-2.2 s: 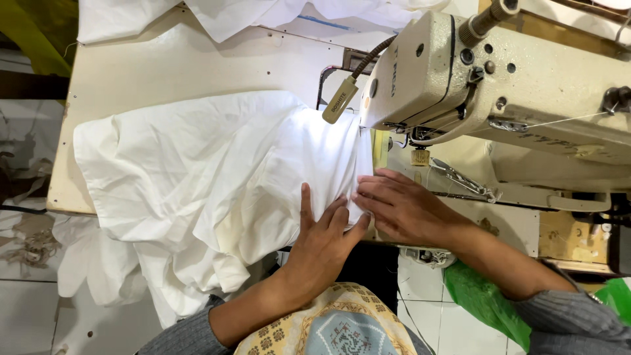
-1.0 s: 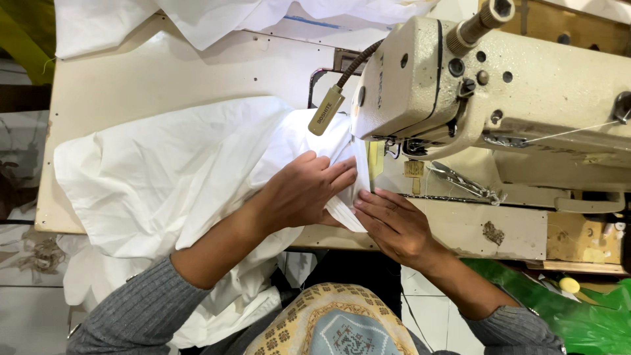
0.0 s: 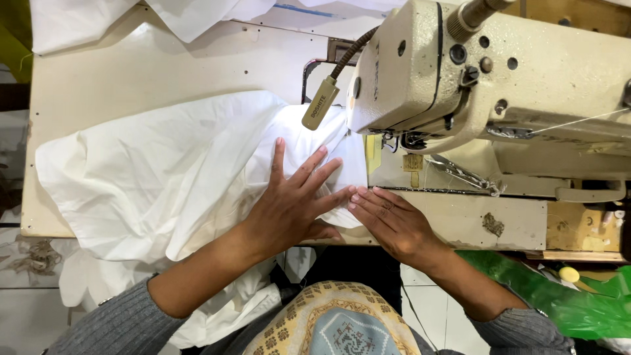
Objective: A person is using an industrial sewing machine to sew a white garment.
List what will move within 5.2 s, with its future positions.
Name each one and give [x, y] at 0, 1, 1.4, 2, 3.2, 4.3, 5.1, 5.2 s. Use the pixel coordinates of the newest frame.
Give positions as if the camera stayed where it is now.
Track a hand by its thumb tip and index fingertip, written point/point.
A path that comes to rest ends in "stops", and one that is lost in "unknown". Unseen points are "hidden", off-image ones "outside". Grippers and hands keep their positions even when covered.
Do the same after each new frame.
white garment: [189, 189] [178, 163] [176, 160] [174, 180] [206, 196] [193, 196] stops
left hand: [344, 241]/[353, 190] [339, 195]/[349, 148] [339, 161]/[319, 145] [293, 179]/[293, 169] [304, 175]/[301, 161] [343, 227]/[344, 218] [338, 235]/[348, 218] [336, 232]/[349, 217]
right hand: [363, 221]/[348, 206] [363, 178]/[345, 164] [365, 170]/[349, 158] [343, 190]/[342, 182] [347, 218]/[347, 213] [363, 198]/[349, 199] [344, 186]/[351, 189] [346, 185]/[351, 190]

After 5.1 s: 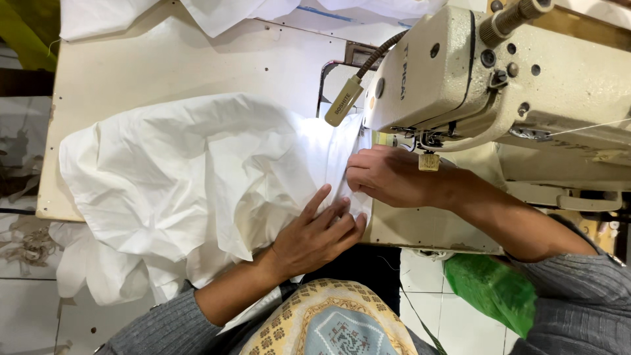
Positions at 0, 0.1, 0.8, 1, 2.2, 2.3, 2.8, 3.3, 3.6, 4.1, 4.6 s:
white garment: [207, 187] [207, 188] [209, 187] [207, 184] [208, 179] [208, 178] [205, 163] [201, 151] [200, 150] [218, 179] [202, 199]
left hand: [352, 231]/[361, 217] [350, 229]/[362, 216] [363, 234]/[364, 220] [368, 198]/[352, 184] [354, 222]/[370, 188] [355, 219]/[369, 187] [354, 201]/[364, 171] [356, 171]/[359, 148] [355, 161]/[355, 142] [310, 96]/[309, 90] [318, 240]/[335, 228]
right hand: [356, 186]/[363, 189] [358, 186]/[363, 190] [368, 218]/[354, 200] [368, 218]/[358, 206] [372, 221]/[358, 205] [372, 219]/[359, 204] [372, 201]/[359, 184] [370, 176]/[359, 160] [370, 170]/[359, 154] [368, 171]/[367, 161] [368, 197]/[358, 190]

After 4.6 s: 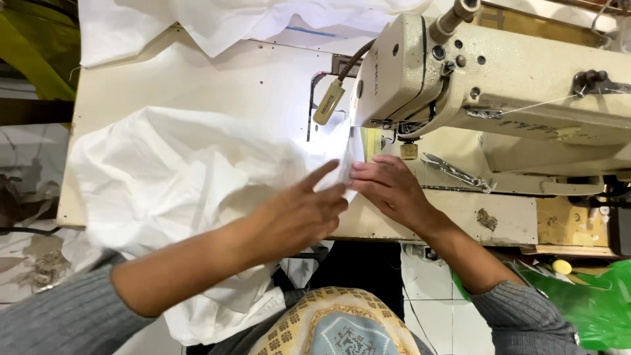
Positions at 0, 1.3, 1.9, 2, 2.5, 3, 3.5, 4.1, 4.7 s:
left hand: [312, 233]/[327, 220] [325, 230]/[333, 234] [322, 235]/[336, 234] [319, 237]/[335, 234] [325, 234]/[337, 234] [339, 220]/[357, 216] [334, 185]/[346, 173] [323, 198]/[354, 177] [327, 179]/[353, 161]
right hand: [358, 190]/[347, 184] [337, 174]/[341, 177] [341, 180]/[346, 181] [340, 179]/[346, 180] [339, 178]/[348, 180] [359, 208]/[340, 186] [361, 201]/[348, 187] [364, 209]/[348, 190] [361, 191]/[346, 174]

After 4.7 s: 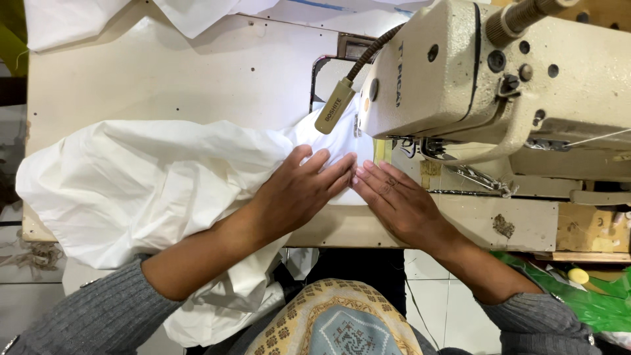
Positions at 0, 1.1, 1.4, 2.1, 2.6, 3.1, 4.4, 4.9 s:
white garment: [182, 202] [198, 214] [196, 242] [192, 221] [203, 218] [196, 213] stops
left hand: [328, 185]/[359, 166] [292, 142]/[303, 142] [289, 205]/[322, 155] [321, 224]/[330, 219] [331, 240]/[334, 239] [331, 234]/[340, 236] [325, 236]/[348, 228] [332, 245]/[348, 232]
right hand: [367, 200]/[351, 181] [349, 184]/[351, 169] [358, 200]/[357, 196] [359, 233]/[354, 233] [364, 192]/[352, 188] [356, 191]/[353, 185] [347, 190]/[355, 189] [352, 219]/[338, 198]

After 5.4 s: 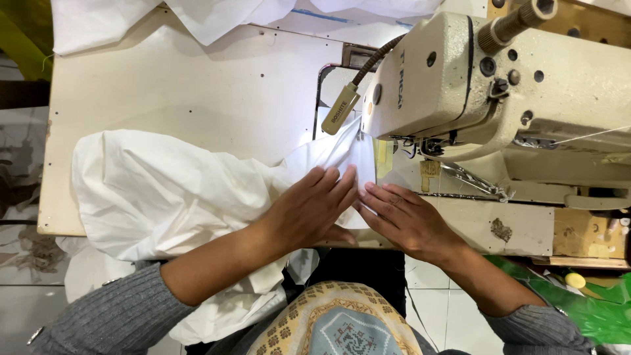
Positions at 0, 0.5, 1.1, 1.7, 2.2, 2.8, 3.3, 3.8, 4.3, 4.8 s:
white garment: [199, 209] [197, 208] [196, 204] [195, 196] [197, 187] [209, 217] [219, 211] [217, 209] stops
left hand: [357, 246]/[361, 182] [349, 250]/[364, 191] [354, 242]/[354, 195] [352, 215]/[359, 170] [357, 191]/[355, 147] [333, 155]/[306, 170] [342, 206]/[349, 206] [352, 221]/[356, 215] [356, 226]/[358, 214] [338, 232]/[361, 211]
right hand: [373, 223]/[353, 207] [373, 228]/[355, 213] [368, 224]/[353, 207] [371, 200]/[354, 186] [370, 175]/[356, 163] [380, 169]/[369, 165] [378, 221]/[365, 212] [378, 221]/[364, 215] [369, 188]/[360, 188] [356, 183]/[366, 194]

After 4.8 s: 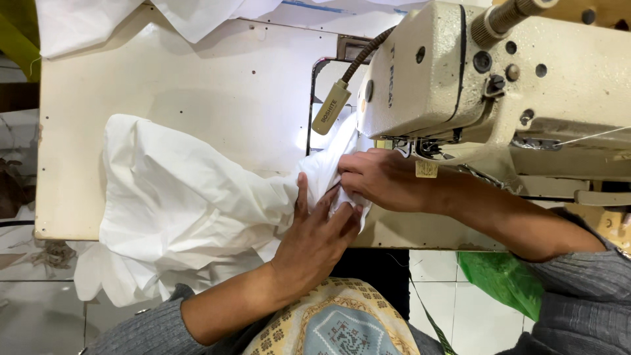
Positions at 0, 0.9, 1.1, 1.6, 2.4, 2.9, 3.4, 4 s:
white garment: [209, 207] [206, 209] [207, 208] [208, 206] [208, 203] [204, 199] [205, 193] [206, 191]
left hand: [336, 231]/[359, 209] [351, 244]/[359, 179] [356, 232]/[343, 171] [358, 226]/[352, 168] [354, 209]/[357, 157] [343, 200]/[348, 176] [330, 159]/[344, 153] [330, 155]/[339, 146]
right hand: [355, 181]/[365, 192] [370, 221]/[357, 206] [372, 222]/[359, 207] [374, 222]/[358, 208] [372, 211]/[357, 196] [366, 189]/[357, 175] [369, 183]/[360, 175] [370, 185]/[359, 178]

